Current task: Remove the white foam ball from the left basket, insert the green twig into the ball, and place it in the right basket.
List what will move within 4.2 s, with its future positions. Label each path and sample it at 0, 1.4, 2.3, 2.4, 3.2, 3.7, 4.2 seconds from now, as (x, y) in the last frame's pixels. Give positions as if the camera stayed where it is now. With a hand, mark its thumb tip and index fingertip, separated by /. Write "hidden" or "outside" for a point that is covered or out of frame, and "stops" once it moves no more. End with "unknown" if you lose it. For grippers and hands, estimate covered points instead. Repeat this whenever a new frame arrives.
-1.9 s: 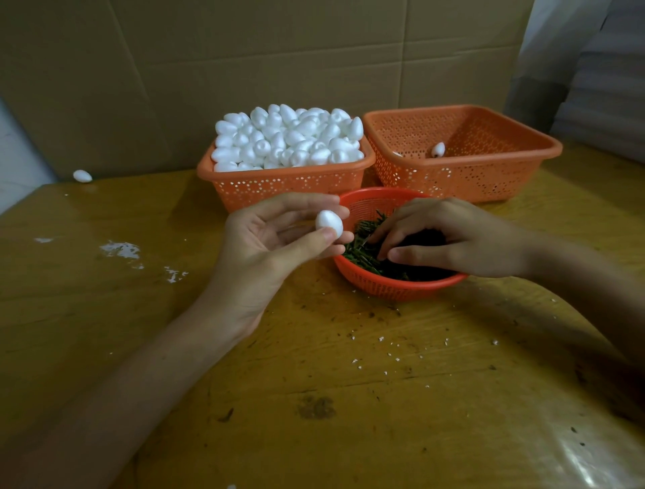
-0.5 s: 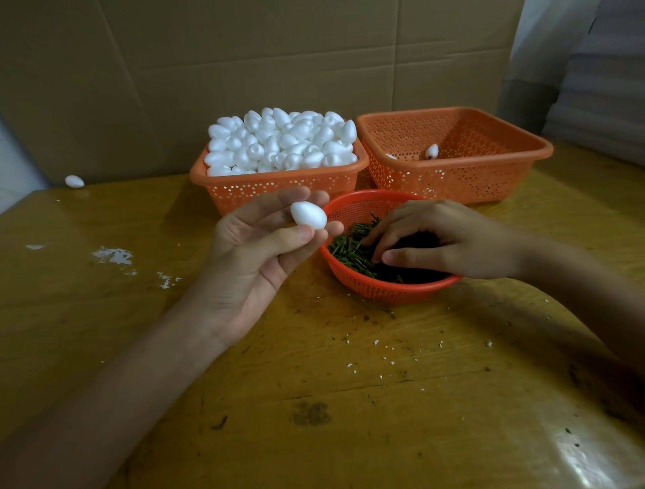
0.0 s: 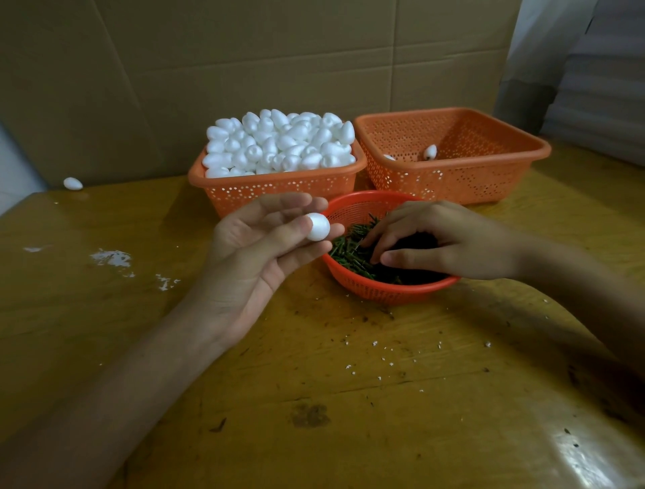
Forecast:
left hand: (318, 225)/(314, 202) (319, 235)/(300, 235) (308, 234)/(301, 213) (307, 234)/(302, 215) (324, 253)/(310, 224) (327, 256)/(320, 227) (328, 256)/(321, 218)

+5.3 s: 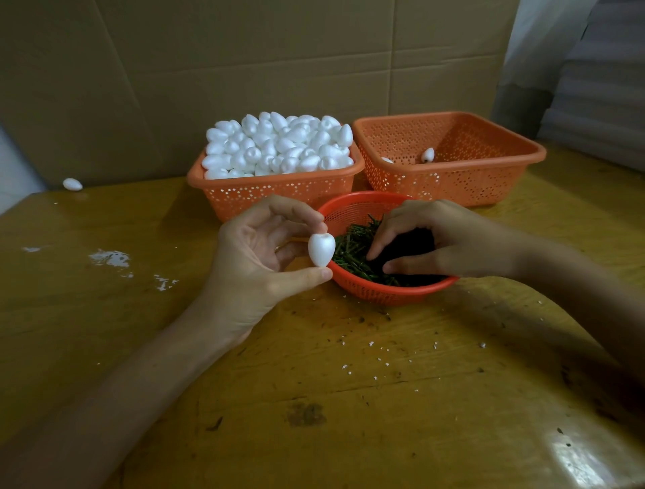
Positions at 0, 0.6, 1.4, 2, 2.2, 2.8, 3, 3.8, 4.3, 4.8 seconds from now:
white foam ball: (321, 249) (313, 236) (300, 223) (296, 216) (300, 215) (311, 232) (320, 239) (336, 243) (340, 249) (339, 251)
green twig: hidden hidden (386, 219) (387, 212) (389, 213) (372, 213) (362, 234) (358, 245) (361, 248) (360, 253)
left hand: (339, 276)/(321, 218) (312, 254)/(316, 229) (285, 221)/(306, 208) (280, 203)/(308, 201) (285, 210)/(308, 201) (301, 244)/(311, 221) (315, 250)/(324, 225) (330, 253)/(333, 230) stops
right hand: (386, 266)/(371, 256) (386, 247)/(378, 245) (399, 224)/(388, 205) (404, 211)/(392, 193) (404, 209)/(397, 200) (389, 221)/(386, 211) (381, 240)/(381, 229) (375, 248)/(367, 238) (373, 252)/(383, 237) (368, 257)/(384, 244)

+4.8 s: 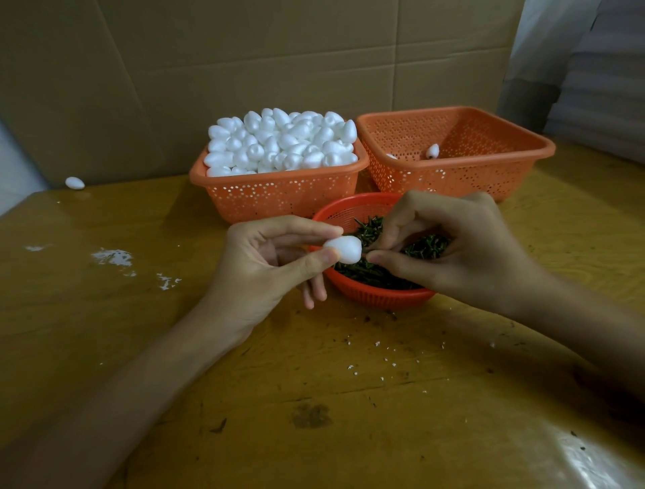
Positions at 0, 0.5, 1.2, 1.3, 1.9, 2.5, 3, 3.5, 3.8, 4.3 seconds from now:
white foam ball: (345, 249) (348, 250) (348, 246) (348, 245) (345, 241) (354, 232) (386, 177) (473, 136) (477, 144) hidden
green twig: (366, 251) (363, 266) (362, 262) (363, 261) (368, 242) hidden hidden hidden hidden hidden
left hand: (333, 253)/(339, 229) (334, 242)/(334, 229) (332, 240)/(337, 226) (332, 243)/(335, 228) (331, 253)/(325, 235) (329, 236)/(334, 234) (330, 243)/(334, 248) (331, 246)/(334, 251) stops
right hand: (374, 255)/(390, 242) (365, 278)/(382, 266) (366, 276)/(381, 262) (365, 275)/(381, 261) (374, 252)/(382, 232) (378, 239)/(376, 231) (403, 203)/(398, 199) (487, 143)/(489, 137) (491, 144)/(497, 139) (416, 197)/(409, 196)

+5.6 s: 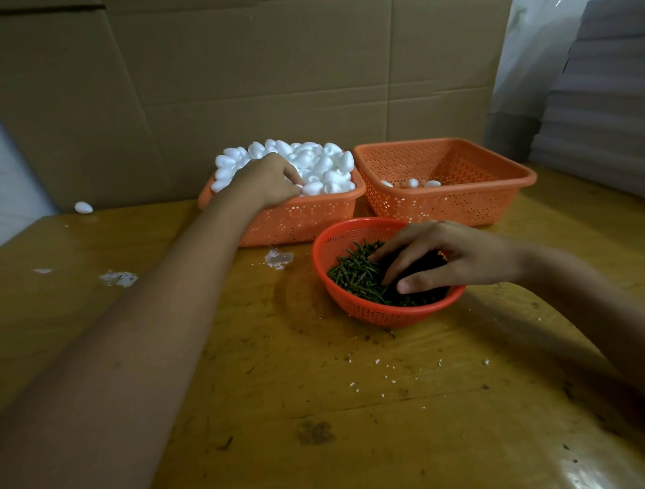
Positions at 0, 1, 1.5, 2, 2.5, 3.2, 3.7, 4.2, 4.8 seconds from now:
white foam ball: hidden (270, 156) (309, 218) (315, 240) (321, 245) (323, 252) (328, 256) (333, 261) (336, 265)
left hand: (304, 183)/(304, 183) (278, 166)/(277, 154) (302, 221)/(312, 218) (306, 242)/(312, 245) (313, 247)/(326, 232) (318, 265)/(320, 242) (325, 275)/(325, 250) (342, 282)/(335, 260) (347, 286)/(341, 258)

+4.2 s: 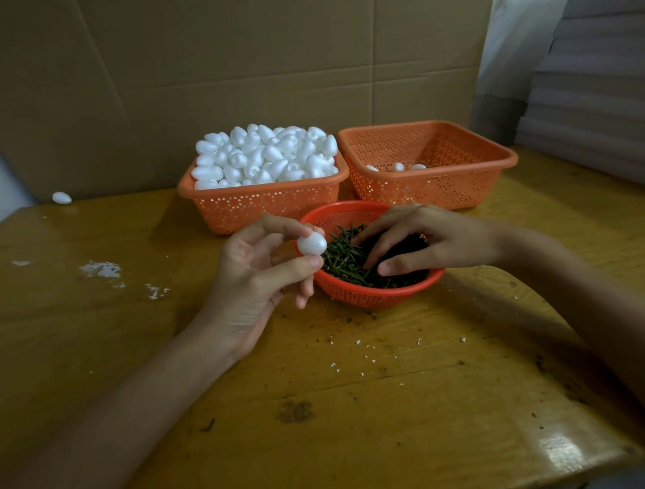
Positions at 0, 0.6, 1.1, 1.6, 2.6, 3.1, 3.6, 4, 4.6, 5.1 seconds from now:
white foam ball: (311, 244) (314, 249) (315, 249) (317, 246) (314, 247) (314, 250) (314, 254) (305, 242) (293, 231) (293, 224)
left hand: (321, 265)/(313, 243) (326, 269)/(318, 241) (324, 271)/(318, 245) (331, 263)/(320, 238) (304, 244)/(317, 224) unknown
right hand: (383, 267)/(365, 269) (383, 266)/(365, 267) (382, 266)/(366, 267) (382, 266)/(365, 267) (382, 266)/(364, 268) (380, 266)/(365, 266) (378, 269)/(366, 265) (385, 271)/(378, 266) (381, 244)/(376, 238) (372, 242)/(368, 233)

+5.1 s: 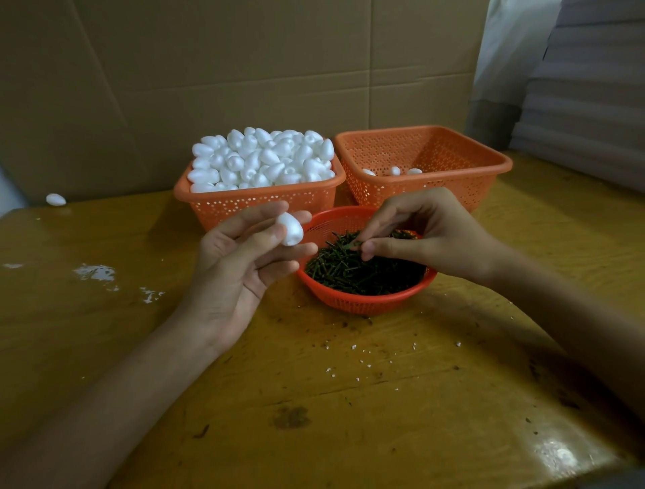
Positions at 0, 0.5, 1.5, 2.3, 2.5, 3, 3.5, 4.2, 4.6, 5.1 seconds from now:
white foam ball: (289, 229) (297, 231) (317, 254) (321, 255) (324, 253) (328, 250) (328, 255) (331, 255) (329, 257) (324, 259)
green twig: (352, 247) (348, 234) (340, 256) (341, 261) hidden hidden hidden hidden hidden hidden
left hand: (280, 225)/(288, 202) (297, 236)/(290, 203) (326, 263)/(310, 245) (326, 267)/(315, 244) (324, 269)/(321, 232) (323, 263)/(325, 227) (322, 268)/(325, 235) (323, 270)/(328, 236) (319, 259)/(323, 237) (315, 267)/(319, 229)
right hand: (368, 247)/(364, 237) (366, 240)/(359, 224) (349, 260)/(349, 251) (342, 268)/(349, 255) (340, 270)/(350, 256) (339, 275)/(351, 258) (338, 277)/(351, 258) (338, 278)/(354, 260) (336, 278)/(355, 257) (335, 276)/(352, 252)

